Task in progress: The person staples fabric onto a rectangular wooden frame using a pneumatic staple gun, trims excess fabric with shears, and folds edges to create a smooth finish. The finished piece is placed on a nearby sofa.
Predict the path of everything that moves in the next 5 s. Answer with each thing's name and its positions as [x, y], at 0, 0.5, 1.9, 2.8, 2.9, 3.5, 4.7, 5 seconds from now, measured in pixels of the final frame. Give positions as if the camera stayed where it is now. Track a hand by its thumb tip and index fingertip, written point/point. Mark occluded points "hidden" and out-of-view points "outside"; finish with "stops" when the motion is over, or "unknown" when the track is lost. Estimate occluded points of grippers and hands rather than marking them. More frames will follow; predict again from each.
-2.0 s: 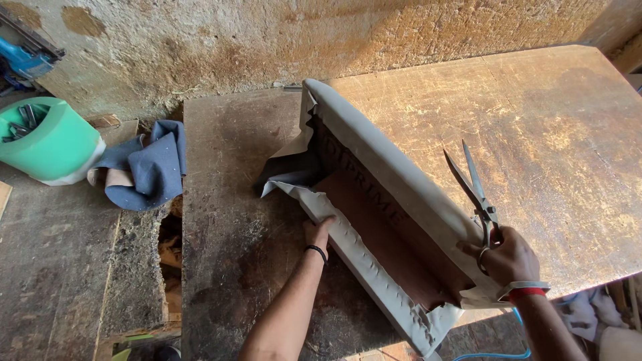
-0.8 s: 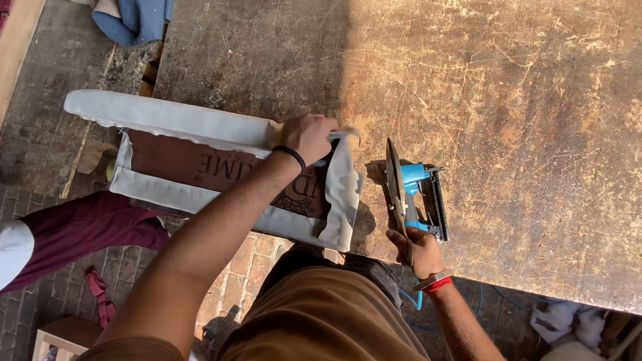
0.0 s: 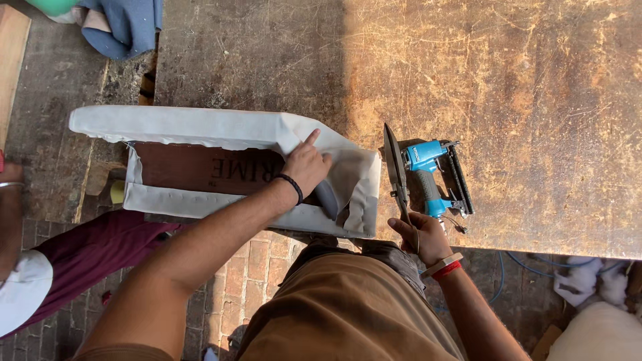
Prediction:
large metal shears: [399, 186] [396, 210] [416, 175] [413, 180] [417, 180] [435, 218] [405, 204] [386, 200]
left hand: [315, 161]/[317, 160] [339, 78]/[327, 81] [315, 177]/[297, 148] [375, 204]/[358, 172] [378, 202]/[364, 171] [373, 217]/[374, 211] [377, 220]/[386, 219] [377, 225]/[389, 225]
right hand: [391, 220]/[398, 232] [391, 250]/[401, 262] [426, 206]/[429, 215] [434, 219]/[437, 216] [441, 218]/[444, 215] [471, 242]/[478, 245] [429, 242]/[445, 242] [414, 235]/[431, 232]

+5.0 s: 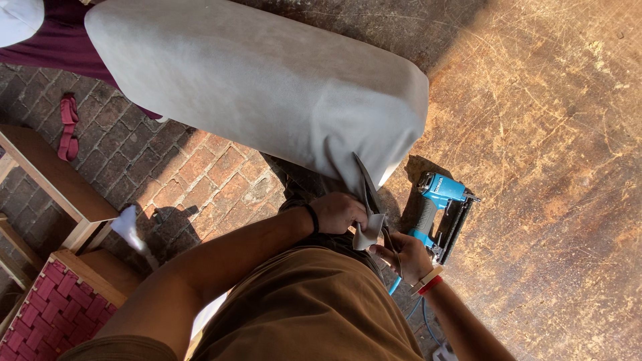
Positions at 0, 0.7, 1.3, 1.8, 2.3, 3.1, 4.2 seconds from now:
large metal shears: [375, 206] [356, 177] [351, 176] [348, 187] [347, 189] [381, 201] [460, 111]
left hand: [353, 221]/[363, 228] [346, 223]/[351, 225] [341, 217]/[343, 216] [321, 215]/[324, 215] [318, 208]/[320, 212] [319, 225]/[324, 217] [248, 147]/[258, 131]
right hand: [375, 250]/[390, 258] [353, 220]/[360, 218] [347, 218]/[354, 224] [345, 230]/[355, 242] [345, 232]/[357, 242] [374, 242]/[380, 250] [355, 118]/[349, 78]

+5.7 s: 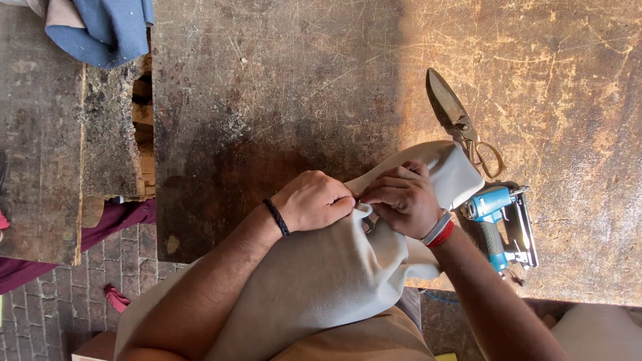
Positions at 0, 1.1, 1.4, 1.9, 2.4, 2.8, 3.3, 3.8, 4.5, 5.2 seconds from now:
wooden frame covered in grey fabric: [306, 269] [288, 260] [289, 255] [280, 263] [302, 224] [321, 240] [326, 265] [315, 260] [319, 269] [300, 260]
left hand: [349, 200]/[347, 202] [331, 210]/[336, 217] [332, 215]/[331, 211] [335, 227]/[331, 213] [353, 152]/[350, 170] [360, 165]/[362, 164] [355, 193]/[358, 191] [369, 203]/[362, 211] [371, 232]/[357, 214] [363, 216]/[346, 196]
right hand: [374, 206]/[369, 200] [346, 210]/[346, 225] [344, 211]/[343, 223] [337, 220]/[347, 227] [374, 170]/[365, 191] [390, 183]/[379, 189] [377, 183]/[370, 207] [384, 210]/[374, 229] [374, 230]/[376, 247] [355, 204]/[358, 222]

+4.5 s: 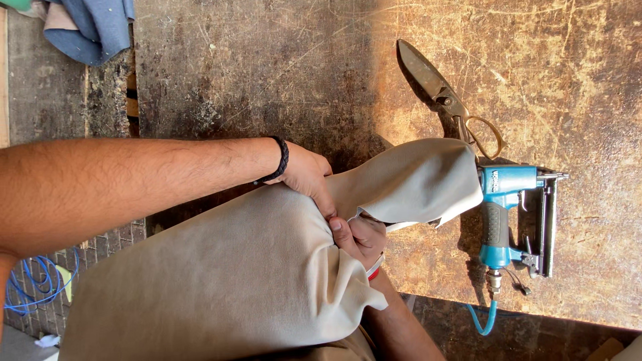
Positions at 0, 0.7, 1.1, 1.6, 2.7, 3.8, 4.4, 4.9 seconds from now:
wooden frame covered in grey fabric: [269, 263] [246, 251] [247, 246] [232, 235] [231, 262] [236, 254] [245, 275] [253, 264]
blue pneumatic staple gun: [514, 213] [514, 213] [514, 213] [514, 213] [353, 226] [353, 227] [420, 226] [416, 229]
left hand: [331, 222]/[328, 203] [311, 202]/[306, 181] [308, 197]/[281, 153] [296, 180]/[271, 155] [313, 197]/[287, 172] [305, 198]/[293, 151] [275, 207]/[276, 172] [268, 197]/[279, 180]
right hand: [333, 220]/[341, 240] [314, 189]/[324, 211] [312, 190]/[311, 201] [306, 187]/[313, 192] [346, 246]/[359, 245] [341, 258]/[349, 236] [390, 236]/[416, 202] [300, 174]/[291, 196]

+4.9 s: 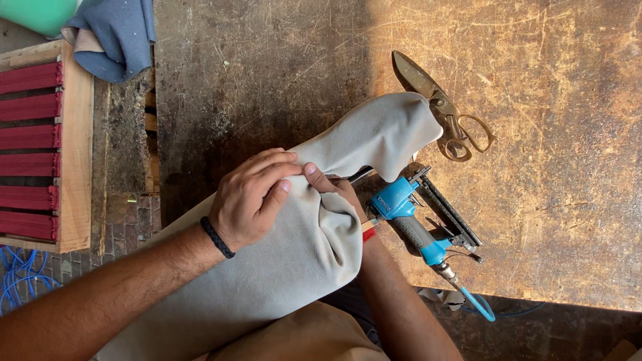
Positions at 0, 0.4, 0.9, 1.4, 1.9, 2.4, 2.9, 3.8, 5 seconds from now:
wooden frame covered in grey fabric: [273, 246] [269, 227] [257, 223] [255, 224] [246, 223] [243, 228] [245, 230] [303, 239] [314, 236]
blue pneumatic staple gun: [421, 219] [421, 219] [421, 219] [421, 219] [416, 206] [340, 196] [336, 202] [488, 249] [488, 249]
left hand: [289, 180]/[297, 167] [289, 174]/[298, 167] [296, 171]/[285, 143] [302, 171]/[286, 155] [304, 169]/[291, 161] [308, 166]/[291, 162] [308, 167]/[294, 166] [402, 137]/[431, 108] [434, 128]/[434, 137]
right hand: [313, 166]/[305, 189] [310, 176]/[314, 203] [306, 177]/[313, 201] [313, 175]/[312, 193] [398, 218]/[423, 200] [337, 220]/[345, 203] [332, 226]/[347, 196] [409, 194]/[461, 158] [441, 147]/[433, 156]

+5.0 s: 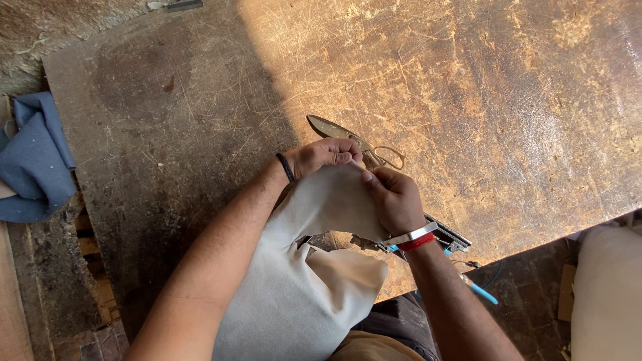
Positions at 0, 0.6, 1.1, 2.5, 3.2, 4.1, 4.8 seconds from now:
wooden frame covered in grey fabric: [296, 281] [293, 278] [286, 277] [276, 287] [272, 284] [267, 266] [248, 279]
blue pneumatic staple gun: [436, 239] [436, 239] [436, 239] [373, 174] [391, 191] [417, 216] [407, 208]
left hand: [354, 161]/[356, 167] [346, 159]/[355, 156] [348, 178]/[332, 152] [333, 163]/[315, 136] [330, 178]/[312, 143] [263, 141]/[278, 142] [277, 175]/[252, 120]
right hand: [363, 174]/[361, 182] [369, 169]/[364, 172] [364, 163]/[362, 169] [367, 189]/[371, 179] [383, 207]/[394, 187] [317, 141]/[308, 144] [383, 215]/[411, 195]

